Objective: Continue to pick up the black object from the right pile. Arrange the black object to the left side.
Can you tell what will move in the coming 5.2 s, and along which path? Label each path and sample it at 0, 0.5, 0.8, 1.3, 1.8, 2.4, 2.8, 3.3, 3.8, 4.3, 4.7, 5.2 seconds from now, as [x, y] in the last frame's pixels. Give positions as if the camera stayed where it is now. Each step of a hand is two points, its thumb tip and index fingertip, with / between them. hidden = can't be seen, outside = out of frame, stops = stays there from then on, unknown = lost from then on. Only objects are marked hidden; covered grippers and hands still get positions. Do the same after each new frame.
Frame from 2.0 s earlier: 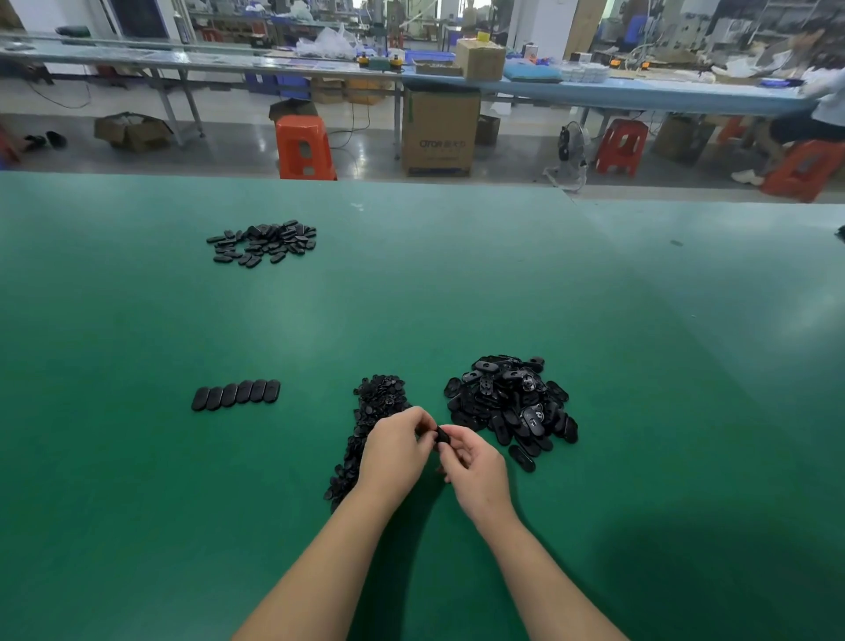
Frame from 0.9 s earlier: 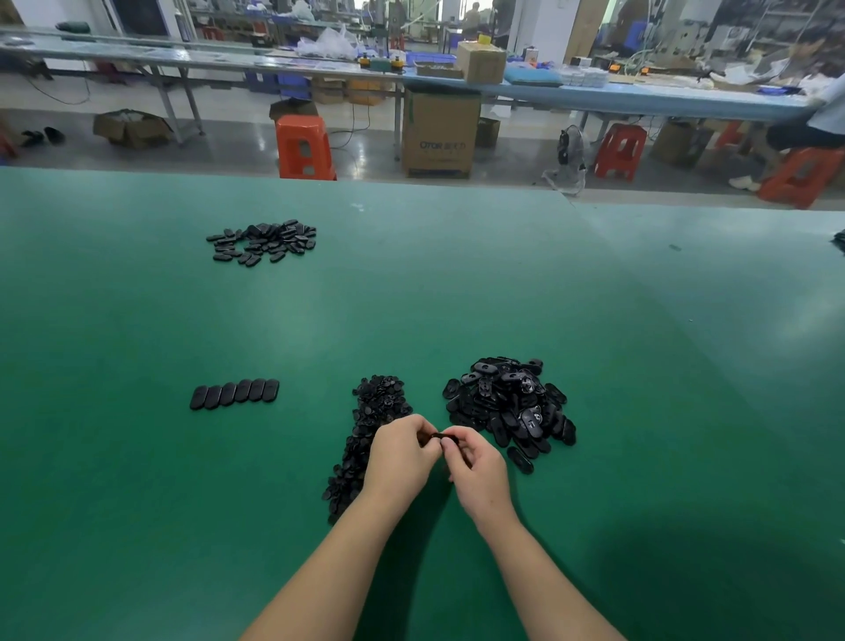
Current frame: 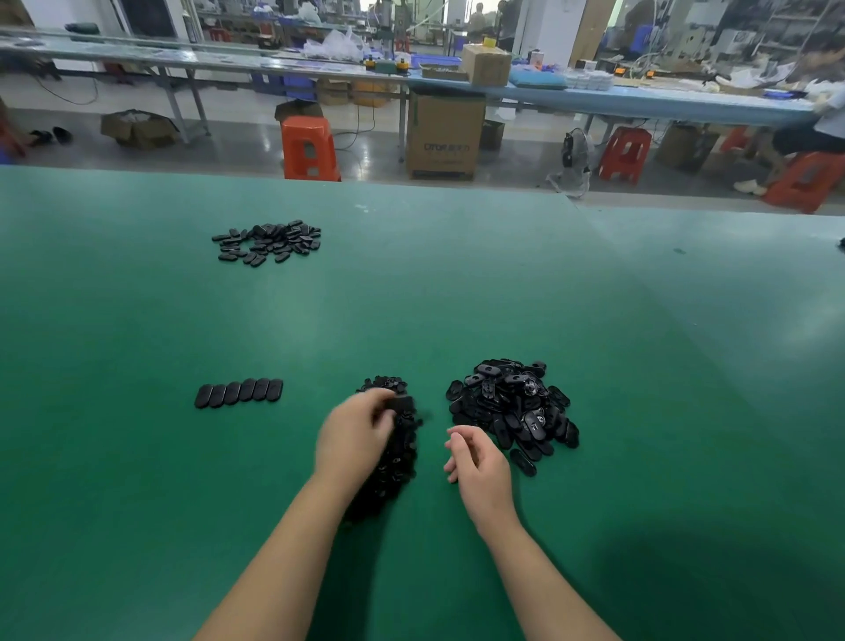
black oval plastic shell: [399, 402] [294, 419] [299, 403] [288, 389] stops
black oval plastic shell: hidden hidden hidden hidden hidden hidden hidden hidden hidden hidden [500, 431] [438, 446]
left hand: [387, 410]/[392, 393] [288, 428]/[281, 420] [291, 421]/[290, 398] [290, 414]/[281, 392] [317, 412]/[322, 401] [343, 427]/[346, 414] [343, 432]/[345, 422] [341, 429]/[345, 422] [341, 428]/[344, 422] [341, 427]/[342, 423] [342, 429]/[342, 423] [314, 431]/[332, 417]
right hand: [455, 437]/[446, 435] [453, 439]/[442, 446] [452, 439]/[441, 449] [452, 440]/[440, 451] [449, 439]/[440, 451] [438, 448]/[430, 448] [477, 438]/[482, 416] [459, 447]/[462, 439] [457, 446]/[466, 442] [475, 442]/[484, 410] [492, 425]/[494, 423] [443, 444]/[435, 434]

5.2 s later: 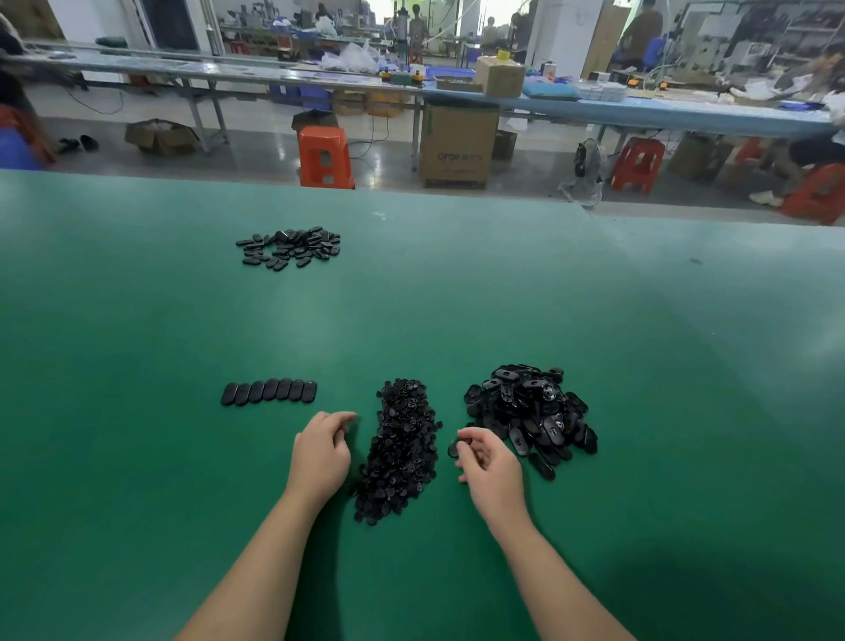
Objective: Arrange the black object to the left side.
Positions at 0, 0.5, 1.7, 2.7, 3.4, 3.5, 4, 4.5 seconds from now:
small black plastic insert: hidden hidden [355, 445] [343, 432] [345, 430] [346, 431] [414, 420] [451, 431]
left hand: [337, 431]/[354, 417] [362, 463]/[364, 437] [361, 449]/[361, 452] [344, 440]/[345, 443] [338, 440]/[346, 431] [338, 439]/[348, 429] [413, 427]/[415, 423] [450, 438]/[449, 434]
right hand: [463, 446]/[456, 436] [468, 445]/[466, 443] [457, 449]/[462, 455] [459, 449]/[463, 427] [481, 441]/[469, 434] [477, 440]/[465, 438] [474, 441]/[461, 434] [471, 443]/[460, 435]

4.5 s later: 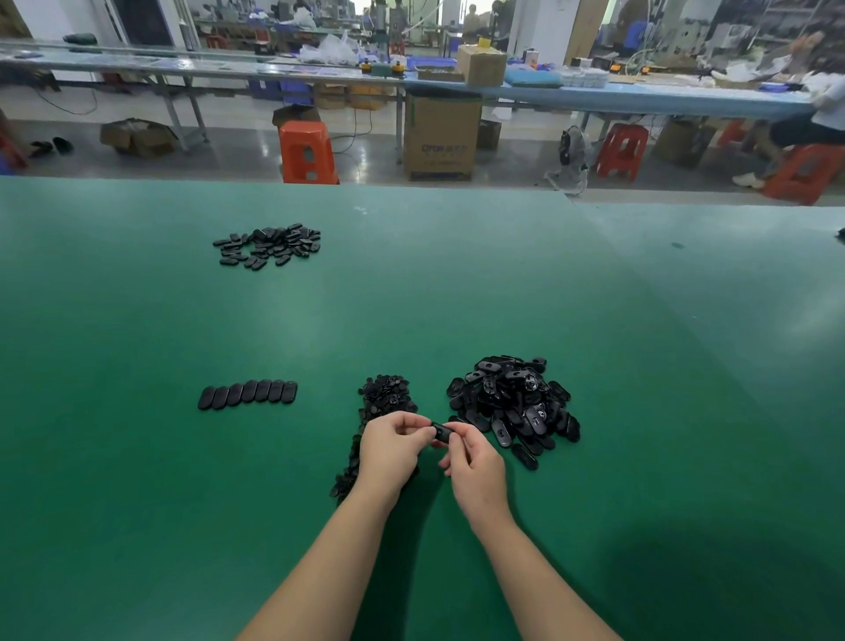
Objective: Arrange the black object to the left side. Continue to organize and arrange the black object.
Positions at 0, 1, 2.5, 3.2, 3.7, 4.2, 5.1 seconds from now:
black oval plastic shell: [442, 432] [444, 433] [447, 433] [448, 434] [328, 404] [311, 412] [301, 392]
left hand: [431, 432]/[430, 428] [435, 429]/[436, 431] [438, 437]/[438, 441] [435, 435]/[441, 423] [327, 409]/[324, 408] [309, 420]/[303, 411] [315, 411]/[323, 395]

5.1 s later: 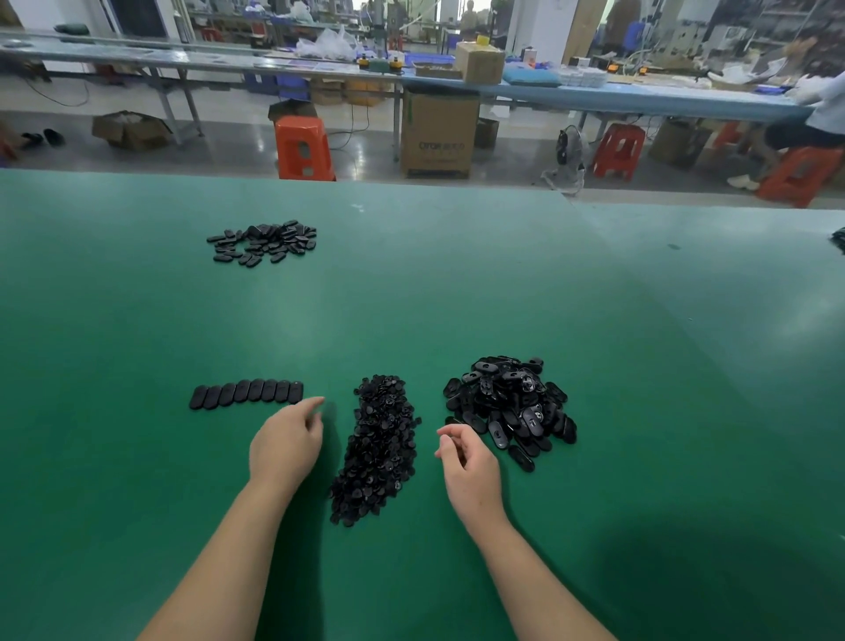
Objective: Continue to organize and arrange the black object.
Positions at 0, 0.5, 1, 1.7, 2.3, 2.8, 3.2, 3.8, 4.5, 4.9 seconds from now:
black oval plastic shell: [498, 434] [498, 434] [498, 434] [497, 430] [442, 438] [455, 434] [458, 434] [466, 434] [452, 438] [448, 434]
small black plastic insert: hidden hidden hidden hidden [353, 425] [346, 424] [347, 420] [349, 421] [343, 417] [385, 416]
left hand: [310, 412]/[318, 395] [343, 428]/[354, 413] [348, 426]/[352, 413] [349, 428]/[355, 425] [350, 431]/[350, 431] [343, 431]/[341, 433] [340, 428]/[345, 417] [343, 425]/[349, 419] [341, 425]/[344, 418] [379, 423]/[388, 417]
right hand: [444, 440]/[435, 440] [443, 444]/[434, 442] [445, 442]/[437, 438] [495, 432]/[495, 416] [447, 446]/[447, 437] [456, 444]/[454, 440] [452, 444]/[446, 442] [467, 438]/[457, 433] [454, 444]/[451, 425] [459, 441]/[454, 437]

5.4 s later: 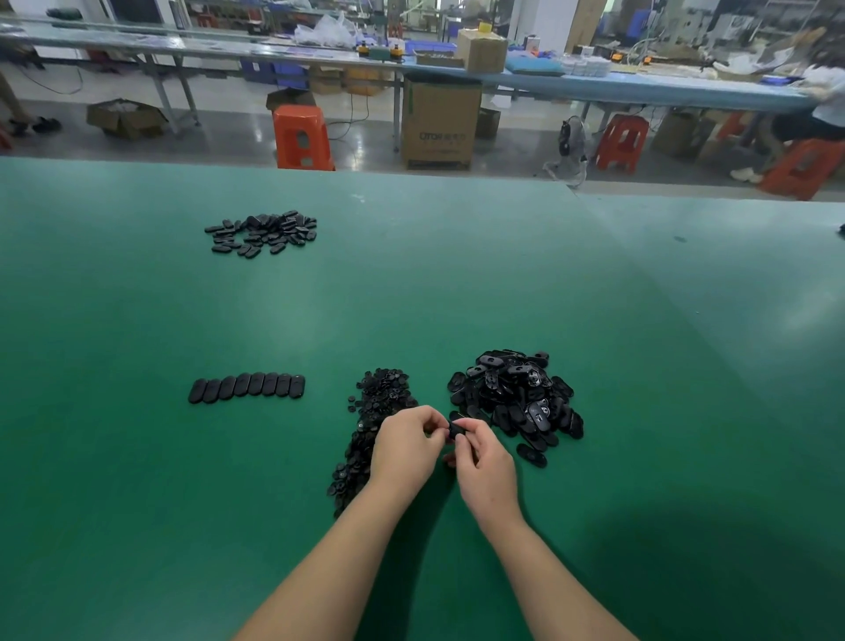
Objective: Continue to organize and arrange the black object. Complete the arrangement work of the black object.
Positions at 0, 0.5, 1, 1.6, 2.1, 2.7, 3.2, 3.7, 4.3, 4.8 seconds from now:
black oval plastic shell: [456, 430] [456, 428] [454, 428] [462, 429] [462, 429] [467, 429] [459, 431] [310, 404] [313, 391] [301, 384]
left hand: [440, 429]/[447, 431] [440, 425]/[449, 427] [448, 422]/[446, 408] [454, 429]/[452, 426] [449, 429]/[450, 431] [451, 424]/[454, 428] [446, 426]/[460, 412] [307, 407]/[298, 408] [318, 407]/[312, 385] [304, 404]/[299, 380]

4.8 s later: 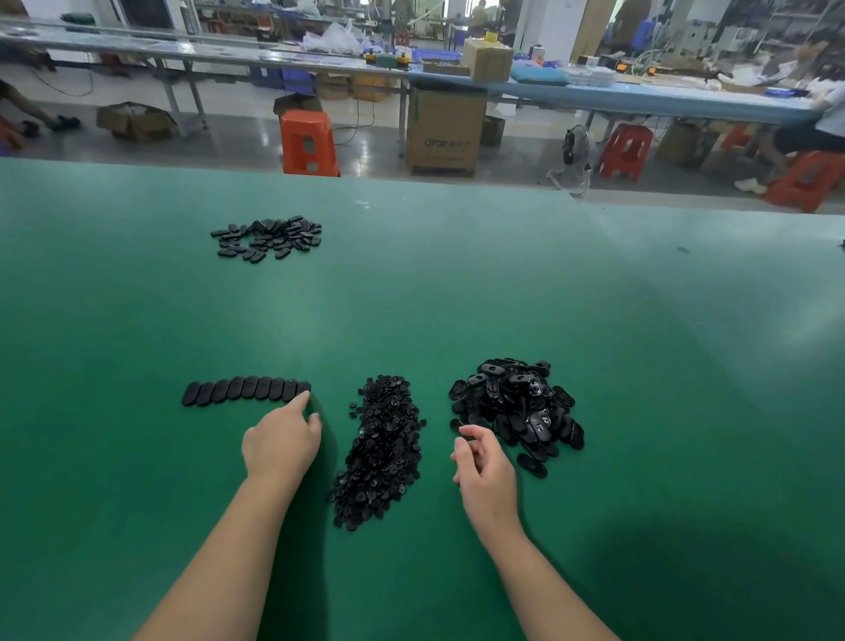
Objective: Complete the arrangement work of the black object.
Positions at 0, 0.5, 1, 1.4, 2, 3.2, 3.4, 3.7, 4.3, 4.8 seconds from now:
black oval plastic shell: [458, 426] [458, 426] [458, 426] [458, 426] [458, 426] [456, 432] [447, 434] [443, 442] stops
small black plastic insert: hidden [354, 411] [352, 418] [344, 426] [336, 427] [329, 425] [332, 418] [336, 419] [360, 395] [423, 423]
left hand: [306, 410]/[301, 386] [341, 407]/[349, 389] [344, 418]/[347, 418] [335, 422]/[338, 428] [328, 436]/[330, 438] [330, 428]/[329, 435] [328, 422]/[330, 429] [332, 427]/[336, 427] [364, 408]/[359, 400] [413, 430]/[422, 426]
right hand: [458, 440]/[456, 434] [457, 443]/[454, 434] [460, 445]/[452, 440] [460, 446]/[451, 442] [455, 447]/[447, 437] [458, 433]/[448, 430] [457, 442]/[446, 420] [447, 451]/[438, 444] [438, 449]/[439, 434] [449, 445]/[449, 443]

